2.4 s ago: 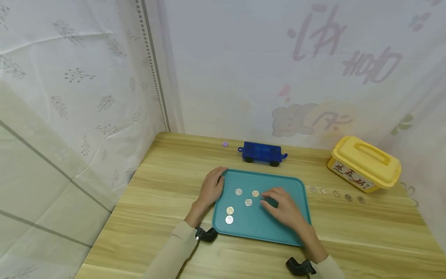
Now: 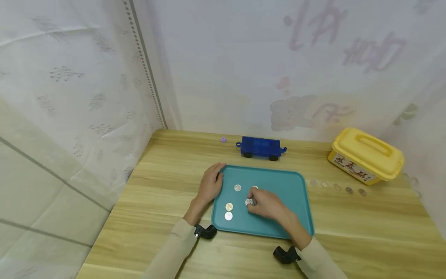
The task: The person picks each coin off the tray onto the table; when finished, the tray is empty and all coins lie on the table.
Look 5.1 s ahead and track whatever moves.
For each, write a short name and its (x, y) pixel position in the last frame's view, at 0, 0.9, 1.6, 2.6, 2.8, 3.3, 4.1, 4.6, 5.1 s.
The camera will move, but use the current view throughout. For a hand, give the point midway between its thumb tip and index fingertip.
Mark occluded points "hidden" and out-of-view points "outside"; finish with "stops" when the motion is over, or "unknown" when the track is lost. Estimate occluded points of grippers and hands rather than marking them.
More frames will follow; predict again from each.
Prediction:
gold coin: (255, 188) (255, 188) (255, 188) (255, 187) (255, 187) (252, 188) (278, 188) (306, 188) (315, 192)
silver coin: (248, 201) (250, 202) (236, 212) stops
right hand: (245, 205) (247, 206) (241, 210) (250, 190) (251, 190) (246, 191) (272, 190) (302, 190) (311, 193)

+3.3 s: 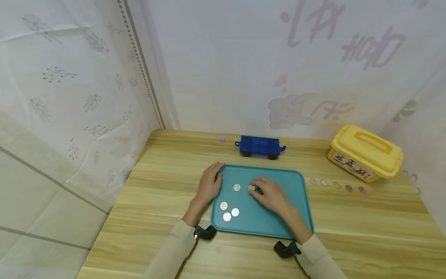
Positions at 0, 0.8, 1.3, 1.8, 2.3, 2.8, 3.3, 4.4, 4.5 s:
gold coin: (252, 188) (278, 187) (306, 187) (315, 190) stops
right hand: (245, 191) (271, 189) (302, 189) (311, 192) (310, 192) (312, 191) (263, 204) (229, 214) (229, 214)

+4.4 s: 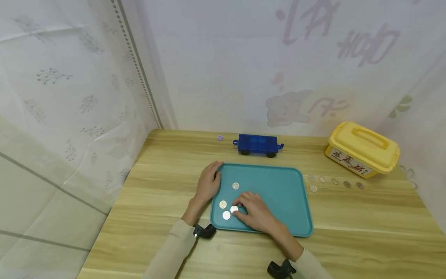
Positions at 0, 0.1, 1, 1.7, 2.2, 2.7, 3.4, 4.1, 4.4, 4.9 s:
silver coin: (234, 209) (235, 209) (235, 209) (278, 193) (307, 190) (325, 190) stops
right hand: (228, 213) (228, 212) (228, 214) (272, 196) (302, 191) (321, 191) (320, 191) (322, 190) (312, 186) (263, 186)

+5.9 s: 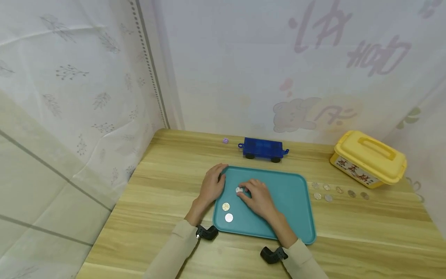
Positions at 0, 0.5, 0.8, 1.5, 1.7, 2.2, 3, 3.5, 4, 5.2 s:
silver coin: (239, 189) (239, 191) (239, 192) (250, 189) (265, 187) (312, 190) (339, 198) (341, 199) hidden (340, 200)
right hand: (233, 193) (233, 193) (232, 195) (243, 192) (259, 190) (307, 192) (337, 200) (337, 201) (324, 197) (227, 204)

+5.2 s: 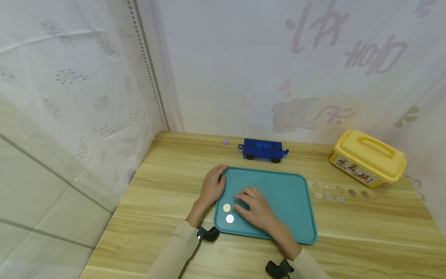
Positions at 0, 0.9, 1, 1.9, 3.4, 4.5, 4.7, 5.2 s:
gold coin: (226, 208) (229, 204) (229, 204) (234, 198) (353, 203) hidden hidden (352, 203)
right hand: (228, 205) (222, 207) (223, 207) (226, 201) (349, 202) (347, 201) (337, 196) (280, 200)

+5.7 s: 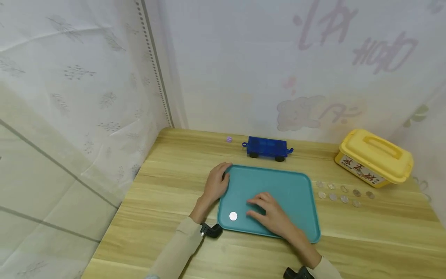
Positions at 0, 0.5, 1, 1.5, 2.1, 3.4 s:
silver coin: (233, 216) (233, 216) (233, 216) (233, 214) (233, 213) (245, 206)
right hand: (242, 210) (227, 219) (227, 217) (226, 217) (227, 215) (237, 210)

